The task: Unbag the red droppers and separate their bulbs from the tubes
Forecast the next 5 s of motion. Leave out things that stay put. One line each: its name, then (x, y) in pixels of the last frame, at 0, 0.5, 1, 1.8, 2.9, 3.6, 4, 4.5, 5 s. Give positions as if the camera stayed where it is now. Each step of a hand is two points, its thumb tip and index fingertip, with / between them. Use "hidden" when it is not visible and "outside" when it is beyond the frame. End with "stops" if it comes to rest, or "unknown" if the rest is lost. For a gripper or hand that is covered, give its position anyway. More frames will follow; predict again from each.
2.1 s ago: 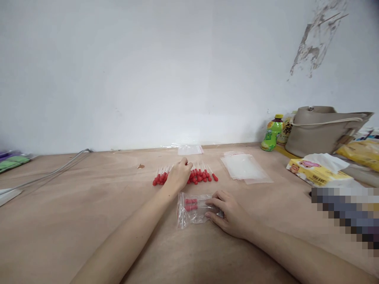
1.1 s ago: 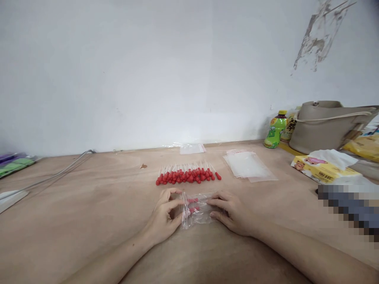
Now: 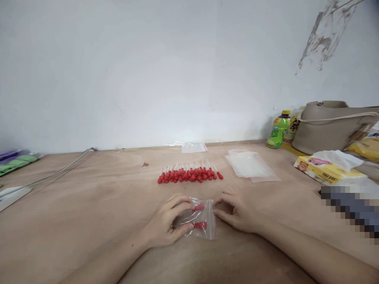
clear zip bag: (198, 219) (199, 213) (198, 213) (197, 213) (193, 211) (190, 211) (191, 211) (188, 211) (184, 220)
pair of red droppers: (197, 217) (199, 211) (201, 215) (202, 216) (237, 160) (212, 172) (214, 173) stops
left hand: (192, 225)/(197, 210) (197, 224)/(200, 199) (196, 225)/(199, 203) unknown
right hand: (217, 212)/(215, 207) (208, 216)/(204, 206) (208, 223)/(207, 208) (210, 219)/(210, 212) (241, 163)/(241, 159) (214, 174)/(209, 171) (217, 174)/(213, 171) (204, 220)/(193, 208) (219, 168)/(221, 171)

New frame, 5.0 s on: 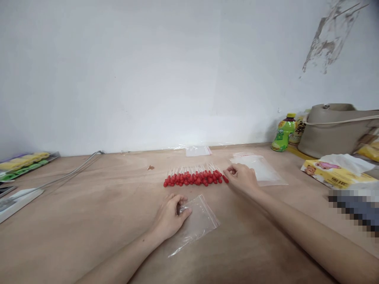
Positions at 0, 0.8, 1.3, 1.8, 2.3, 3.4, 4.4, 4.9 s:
clear zip bag: (192, 223) (164, 183) (143, 184) (138, 179) (137, 185) stops
red dropper bulb: hidden hidden (166, 183) (166, 183) hidden (188, 196) (192, 200) (191, 201)
clear dropper tube: hidden hidden (169, 173) (169, 173) hidden (199, 194) (199, 199) (198, 203)
left hand: (189, 208)/(187, 202) (161, 172)/(152, 173) (142, 180)/(137, 176) (147, 185)/(145, 179) (185, 184)/(186, 177) (183, 199)/(185, 199) (195, 203)/(199, 196) (194, 204)/(200, 205)
right hand: (225, 171)/(227, 174) (224, 170)/(227, 178) (223, 176)/(225, 179) (218, 193)/(218, 195) (218, 193)/(218, 196) (206, 202)/(201, 188) (199, 203)/(193, 201) (202, 204)/(197, 206)

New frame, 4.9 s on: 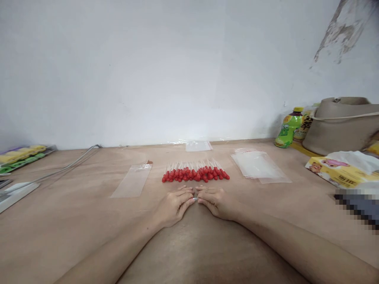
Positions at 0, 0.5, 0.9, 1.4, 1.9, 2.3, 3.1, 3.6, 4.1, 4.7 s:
red dropper bulb: (190, 198) (189, 199) (188, 201) (170, 188) (163, 190) (164, 189) hidden hidden hidden (166, 191)
clear dropper tube: (197, 200) (197, 199) (197, 199) (200, 186) (196, 187) (195, 194) stops
red dropper bulb: hidden hidden hidden hidden hidden (164, 178) (175, 172) (184, 191) (189, 196) (192, 198)
clear dropper tube: hidden hidden hidden hidden hidden hidden hidden (196, 181) (200, 197) (198, 198)
left hand: (193, 201)/(199, 202) (191, 201)/(197, 201) (189, 201)/(195, 201) (170, 192)/(174, 187) (167, 191)/(163, 189) (167, 188)/(161, 185) (183, 168)/(180, 173) (179, 195)/(181, 196) (184, 204)/(188, 188) (194, 201)/(198, 192)
right hand: (200, 201)/(196, 203) (202, 202)/(196, 202) (203, 201)/(196, 200) (209, 191)/(201, 184) (199, 193)/(196, 194) (189, 208)/(191, 198) (206, 191)/(205, 195) (204, 194)/(202, 174) (201, 200)/(199, 199) (198, 204)/(193, 200)

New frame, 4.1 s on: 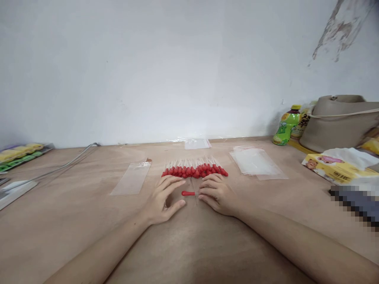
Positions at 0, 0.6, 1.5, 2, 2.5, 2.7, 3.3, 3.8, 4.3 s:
red dropper bulb: (188, 193) (191, 195) (192, 201) (190, 201) (173, 188) (152, 186) (160, 190) stops
clear dropper tube: (198, 193) (197, 195) (197, 201) (197, 201) (199, 188) (200, 185) (197, 191) (193, 191) (193, 190)
left hand: (183, 200)/(187, 185) (192, 198)/(197, 189) (191, 201)/(196, 200) (190, 203)/(195, 201) (171, 191)/(174, 189) (163, 184)/(162, 186) (162, 179)/(161, 182) (161, 179)/(160, 175) (172, 172)/(172, 169)
right hand: (200, 197)/(198, 195) (197, 200)/(192, 197) (200, 202)/(197, 199) (204, 202)/(198, 200) (207, 190)/(202, 187) (206, 188)/(199, 184) (192, 203)/(193, 191) (193, 208)/(189, 193) (194, 206)/(191, 191)

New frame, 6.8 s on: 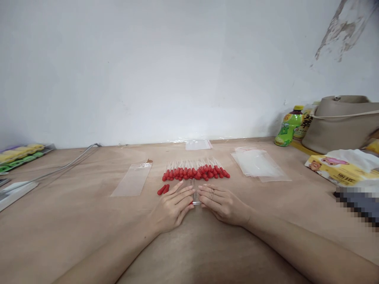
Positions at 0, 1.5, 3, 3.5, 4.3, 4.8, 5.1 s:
red dropper bulb: (191, 204) (159, 189) hidden (158, 190) stops
clear dropper tube: (197, 203) (197, 190) (197, 193) stops
red dropper bulb: hidden (165, 176) (183, 183) (189, 193) (194, 196) (194, 198) (192, 200)
clear dropper tube: hidden hidden (196, 175) (200, 194) (198, 196) (198, 199) (199, 200)
left hand: (191, 205)/(197, 202) (162, 179)/(163, 181) (177, 189)/(180, 182) (187, 202)/(191, 187) (194, 201)/(200, 195) (193, 202)/(198, 198) (192, 202)/(196, 199)
right hand: (205, 206)/(197, 200) (198, 199)/(199, 193) (204, 191)/(204, 171) (202, 195)/(197, 192) (201, 200)/(194, 196) (204, 201)/(196, 199) (206, 201)/(198, 199)

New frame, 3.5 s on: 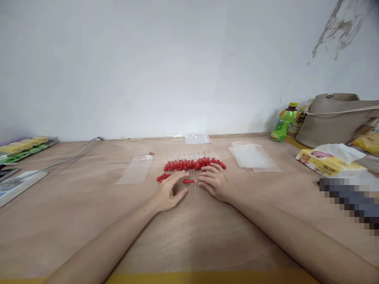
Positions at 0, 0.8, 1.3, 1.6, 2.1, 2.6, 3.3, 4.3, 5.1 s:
red dropper bulb: (188, 181) (192, 183) (193, 186) (191, 187) (179, 182) (153, 171) (158, 178) hidden (157, 177)
red dropper with clear tube: hidden hidden hidden hidden hidden (166, 167) (166, 167) (165, 165) (191, 183)
left hand: (187, 189)/(190, 176) (193, 187)/(198, 183) (191, 189)/(196, 186) (190, 189)/(195, 186) (179, 183)/(183, 180) (160, 170)/(158, 167) (157, 168)/(159, 170) (167, 163)/(166, 160) (183, 187)/(185, 180)
right hand: (200, 183)/(196, 181) (199, 187)/(192, 184) (202, 187)/(195, 186) (203, 187)/(197, 186) (209, 178)/(204, 175) (207, 178)/(205, 179) (195, 193)/(196, 181) (201, 194)/(199, 179) (202, 185)/(197, 179)

